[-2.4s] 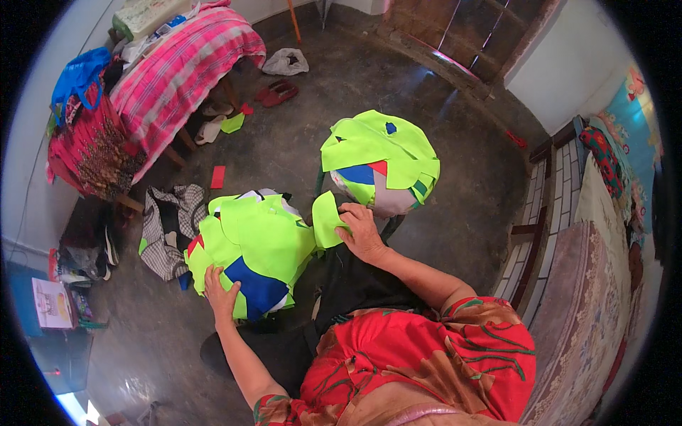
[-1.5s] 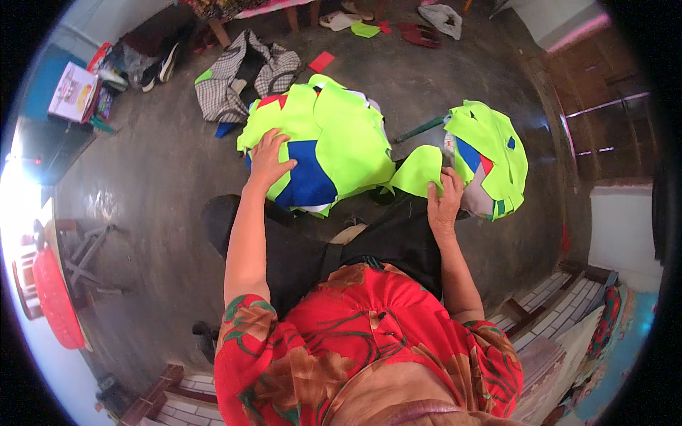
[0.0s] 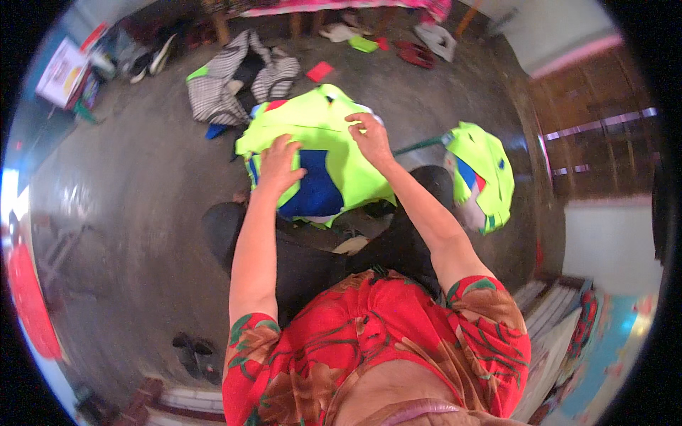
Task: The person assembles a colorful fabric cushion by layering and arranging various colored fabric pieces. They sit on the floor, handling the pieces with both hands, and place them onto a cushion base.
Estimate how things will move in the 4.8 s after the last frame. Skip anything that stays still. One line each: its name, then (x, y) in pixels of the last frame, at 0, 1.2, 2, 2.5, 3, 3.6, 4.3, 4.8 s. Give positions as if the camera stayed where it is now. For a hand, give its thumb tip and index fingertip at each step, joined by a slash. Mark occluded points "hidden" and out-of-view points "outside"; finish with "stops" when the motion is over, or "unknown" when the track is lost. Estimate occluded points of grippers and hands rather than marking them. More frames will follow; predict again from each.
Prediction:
neon green fabric piece: (343, 119) (367, 138) (367, 138) (367, 138) hidden hidden hidden hidden
long neon green fabric strip: (489, 162) (489, 162) (493, 171) (492, 169) (497, 149) (491, 198) (470, 206) (441, 220)
left hand: (301, 174)/(298, 146) (292, 173)/(289, 147) (251, 169)/(245, 151) (242, 195)/(237, 184) (246, 195)/(240, 185) (246, 195)/(240, 185) (356, 230)/(360, 218) (277, 228)/(279, 216)
right hand: (351, 129)/(349, 120) (451, 161)/(467, 148) (473, 157)/(470, 155) (479, 153)/(472, 154) (509, 132)/(500, 138) (392, 190)/(396, 191) (368, 227)/(370, 223) (467, 194)/(476, 184)

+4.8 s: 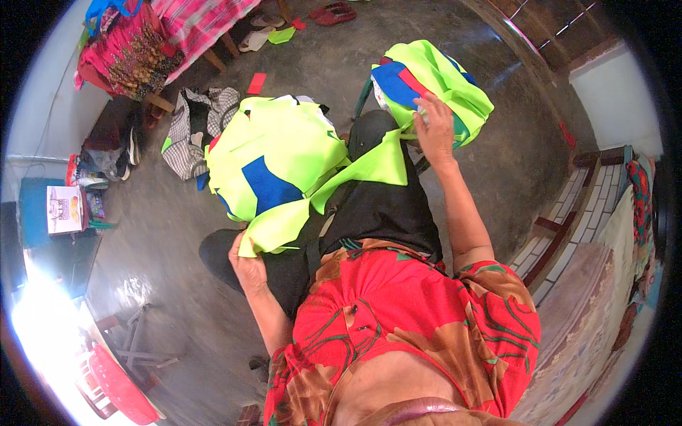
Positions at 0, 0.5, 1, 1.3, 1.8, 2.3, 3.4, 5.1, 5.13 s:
long neon green fabric strip: (382, 162) (367, 148) (321, 172) (290, 206) (296, 179) (312, 170) (333, 147) (325, 153) (324, 154)
left hand: (246, 240)/(247, 230) (179, 284)/(184, 266) (184, 277)/(188, 263) (197, 260)/(200, 253) (192, 200)/(200, 189) (231, 198)/(223, 194) (309, 178)/(300, 172) (306, 156)/(316, 143) (305, 156)/(317, 146)
right hand: (417, 117)/(419, 102) (429, 117)/(438, 99) (431, 103)/(434, 91) (371, 141)/(363, 129) (403, 115)/(400, 108) (408, 115)/(407, 105) (394, 118)/(392, 115) (366, 136)/(367, 126) (367, 137)/(368, 127)

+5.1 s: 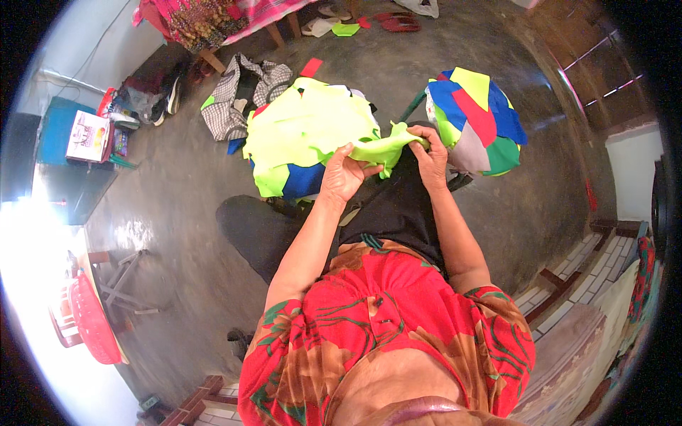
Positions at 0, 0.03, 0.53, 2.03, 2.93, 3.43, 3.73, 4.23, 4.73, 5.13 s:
long neon green fabric strip: (368, 147) (367, 148) (365, 151) (327, 141) (329, 135) stops
small neon green fabric patch: (473, 85) (473, 85) (473, 85) (473, 85) (473, 85) (469, 82) (471, 83) (476, 84) (451, 78) (335, 74)
left hand: (350, 144)/(361, 136) (348, 144)/(361, 139) (351, 138)/(357, 141) (333, 174)/(328, 153) (327, 183)/(339, 166) (329, 187)/(338, 166) (336, 188)/(339, 167) (334, 155)/(311, 131) (341, 156)/(316, 129) unknown
right hand: (409, 141)/(412, 133) (410, 142)/(413, 134) (415, 148)/(416, 141) (410, 142)/(407, 137) (454, 123)/(454, 115) (473, 105)/(478, 100) (479, 103)/(481, 103) (490, 104)/(492, 104) (455, 73)/(456, 73) (368, 70)/(363, 72)

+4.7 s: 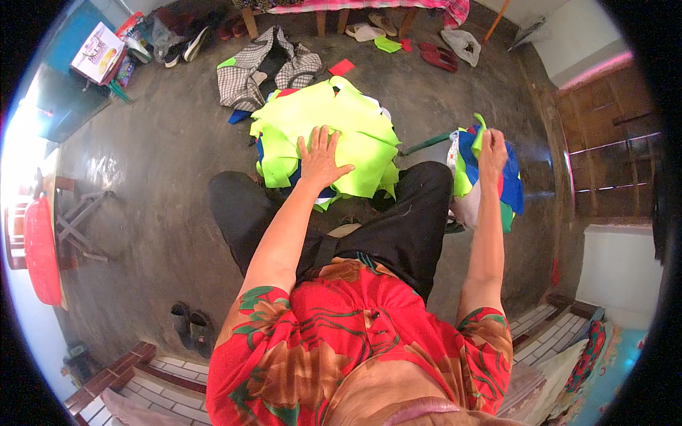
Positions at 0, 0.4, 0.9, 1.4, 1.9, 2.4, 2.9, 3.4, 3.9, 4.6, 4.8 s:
small neon green fabric patch: (480, 134) (374, 86) (370, 117) (366, 122) (366, 122) (366, 122) (366, 122) (366, 122) (366, 122) hidden hidden
red fabric piece: (472, 132) (472, 132) (472, 132) (472, 132) (472, 132) (488, 166) (489, 165) (495, 162) (458, 83) (342, 94) (346, 94)
right hand: (487, 133)/(487, 133) (411, 97)/(405, 97) (386, 134)/(395, 126) (352, 146)/(358, 128) (464, 151)/(470, 142) (477, 165)/(483, 166) (480, 164)/(482, 168) (509, 162)/(505, 159) (463, 80)/(461, 78) (353, 122)/(355, 103) (387, 136)/(384, 129)

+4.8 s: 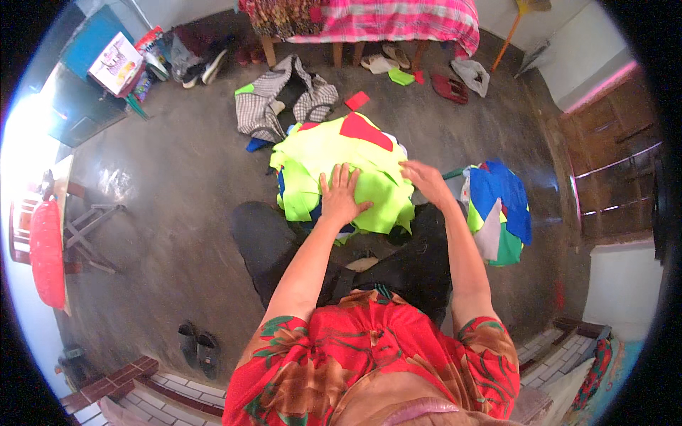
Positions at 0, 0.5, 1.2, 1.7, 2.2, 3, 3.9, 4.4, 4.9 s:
left hand: (371, 203)/(357, 169) (391, 170)/(381, 151) outside/(559, 416) outside/(550, 423) outside/(546, 425) outside outside/(536, 424) (430, 217)/(436, 201) (352, 225)/(356, 187)
right hand: (405, 174)/(402, 166) (395, 195)/(395, 184) (394, 193)/(396, 183) (394, 193)/(395, 183) (394, 192)/(397, 183) (393, 193)/(397, 183) (393, 191)/(396, 182) (389, 192)/(391, 181) (393, 189)/(396, 179)

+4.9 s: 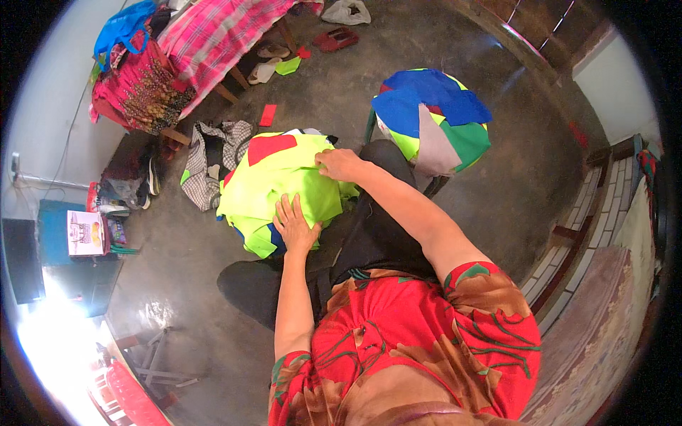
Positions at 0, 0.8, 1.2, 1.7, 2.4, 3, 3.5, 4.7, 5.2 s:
blue fabric piece: (397, 112) (395, 109) (398, 102) (404, 109) (309, 208) (275, 221) stops
left hand: (318, 225)/(296, 195) (321, 226)/(297, 196) (321, 226)/(298, 196) (324, 227)/(298, 195) (310, 204)/(314, 198) (273, 228)/(266, 224) (279, 235)/(250, 241) (296, 227)/(277, 213) (296, 227)/(277, 213)
right hand: (322, 173)/(321, 162) (393, 126)/(399, 103) (400, 117)/(400, 106) (417, 103)/(405, 102) (328, 215)/(317, 199) (334, 204)/(325, 194) (335, 205)/(325, 192) (388, 127)/(395, 107) (393, 122)/(399, 118)

